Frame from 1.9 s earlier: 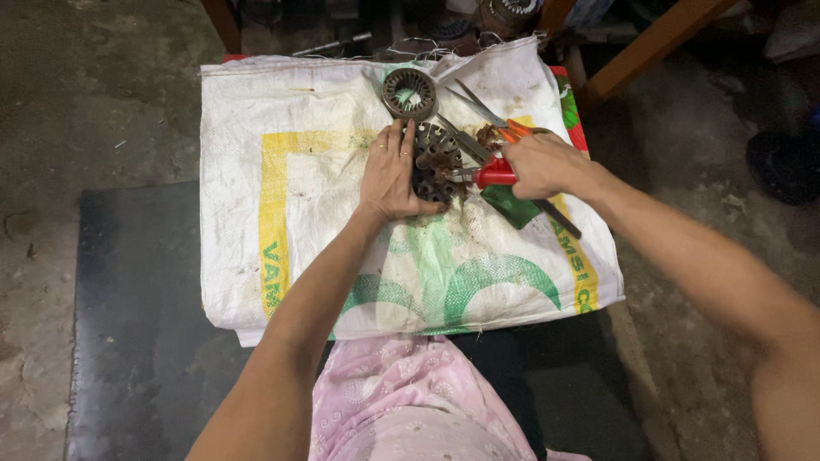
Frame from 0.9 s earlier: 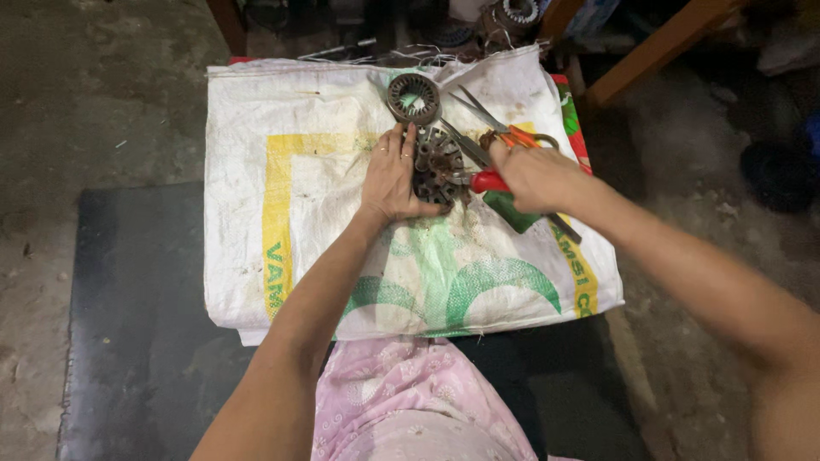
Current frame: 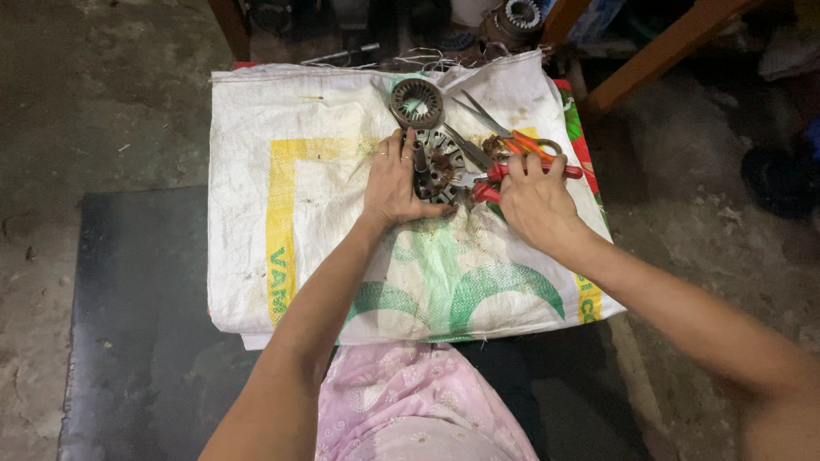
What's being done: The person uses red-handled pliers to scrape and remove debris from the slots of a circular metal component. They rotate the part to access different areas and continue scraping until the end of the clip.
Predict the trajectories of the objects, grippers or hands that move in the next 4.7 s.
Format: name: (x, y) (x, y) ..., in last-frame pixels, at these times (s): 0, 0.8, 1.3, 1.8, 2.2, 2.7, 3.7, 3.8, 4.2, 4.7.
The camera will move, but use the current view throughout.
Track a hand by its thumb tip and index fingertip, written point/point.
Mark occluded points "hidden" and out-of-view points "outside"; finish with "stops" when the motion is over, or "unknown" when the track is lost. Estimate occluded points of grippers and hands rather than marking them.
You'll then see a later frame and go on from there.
right hand: (514, 193)/(521, 183) (510, 200)/(517, 192) (518, 184)/(522, 171) (516, 185)/(522, 172) (514, 176)/(521, 161) (523, 192)/(526, 172) (534, 183)/(533, 180) (538, 180)/(537, 179) (526, 194)/(512, 164) (536, 199)/(537, 187)

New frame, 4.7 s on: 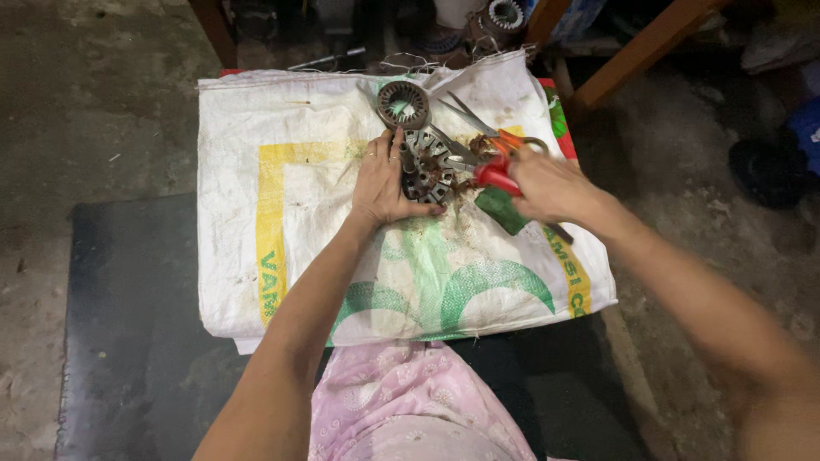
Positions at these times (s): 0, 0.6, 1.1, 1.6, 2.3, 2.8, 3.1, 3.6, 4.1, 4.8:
right hand: (522, 197)/(524, 185) (515, 210)/(517, 191) (511, 187)/(515, 171) (510, 186)/(515, 169) (511, 180)/(518, 171) (516, 203)/(509, 188) (517, 201)/(503, 185) (515, 184)/(501, 180) (518, 205)/(512, 201) (503, 220)/(490, 206)

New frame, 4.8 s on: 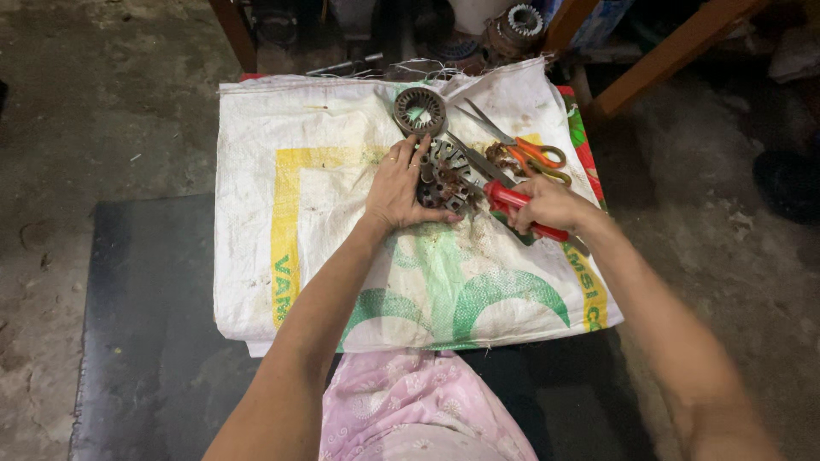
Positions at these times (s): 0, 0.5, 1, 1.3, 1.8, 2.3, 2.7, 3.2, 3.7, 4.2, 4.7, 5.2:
red-handled pliers: (502, 197) (498, 194) (496, 192) (486, 194) stops
round slotted metal stator with shaft: (443, 177) (443, 176) (438, 175) (436, 176) (435, 178) (434, 179) (429, 185) (430, 185) (431, 180) (425, 174) (437, 169) (438, 167)
left hand: (456, 222)/(423, 133) (457, 220)/(419, 134) (438, 173)/(422, 139) (423, 163)/(417, 137) (426, 160)/(413, 141) (425, 165)/(412, 148) (431, 185)/(398, 161) (406, 203)/(385, 171) (412, 201)/(409, 187) (402, 166)/(395, 166) (423, 176)/(423, 177) (434, 169)/(420, 184)
right hand: (518, 229)/(505, 214) (517, 229)/(506, 217) (499, 222)/(508, 204) (480, 224)/(494, 207) stops

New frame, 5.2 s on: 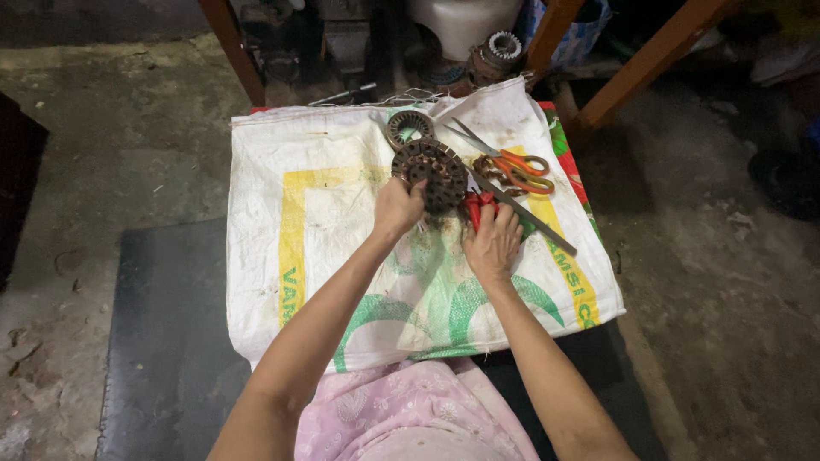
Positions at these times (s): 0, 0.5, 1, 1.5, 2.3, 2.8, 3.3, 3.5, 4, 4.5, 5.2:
round slotted metal stator with shaft: (429, 177) (416, 199) (406, 186) (425, 196) (424, 202) (420, 203) (423, 195) (430, 190) (436, 190) (439, 183) (411, 196)
left hand: (425, 179)/(414, 194) (413, 232)/(396, 230) (405, 200)/(402, 193) (423, 215)/(424, 191) (427, 215)/(424, 187) (422, 213)/(403, 180) (407, 206)/(399, 205) (413, 214)/(400, 210) (418, 193)/(414, 180) (432, 167)/(417, 166) (431, 124)/(423, 157)

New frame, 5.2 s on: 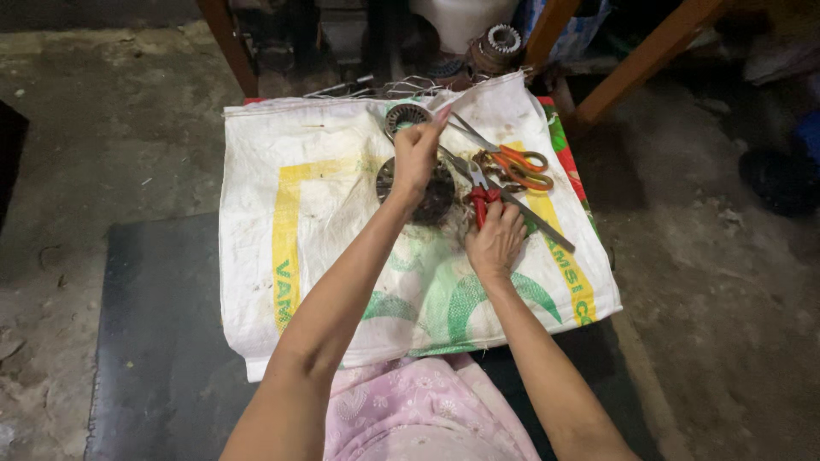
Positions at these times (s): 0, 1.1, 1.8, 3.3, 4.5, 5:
red-handled pliers: (484, 196) (485, 210) (481, 218) (473, 223) (480, 223) (482, 217)
left hand: (440, 118)/(430, 151) (439, 229)/(388, 149) (440, 222)/(390, 147) (438, 230)/(384, 147) stops
right hand: (475, 225)/(492, 208) (502, 229)/(498, 214) (498, 244)/(494, 224) (490, 247)/(492, 234) (494, 246)/(500, 235) (501, 246)/(502, 224)

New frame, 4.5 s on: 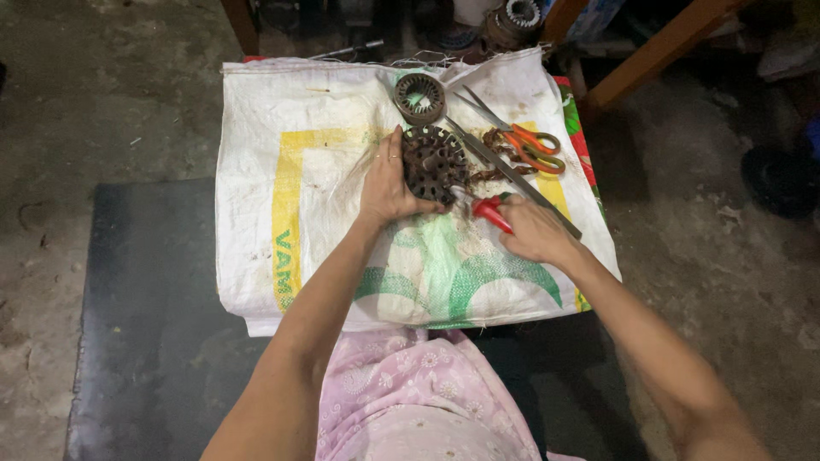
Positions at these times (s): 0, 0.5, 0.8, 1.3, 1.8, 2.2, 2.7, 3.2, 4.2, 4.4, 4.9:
red-handled pliers: (488, 210) (492, 203) (486, 202) (485, 202) (483, 203) (484, 213) (483, 214) (492, 197) (482, 191) (482, 194) (484, 199)
right hand: (502, 234)/(508, 223) (510, 235)/(511, 212) (505, 232)/(507, 212) (504, 231)/(508, 217) (505, 226)/(506, 213) (503, 241)/(503, 235) (503, 235)/(500, 239) (515, 229)/(518, 209) (495, 216)/(504, 198) (501, 223)/(502, 210) (511, 221)/(508, 210)

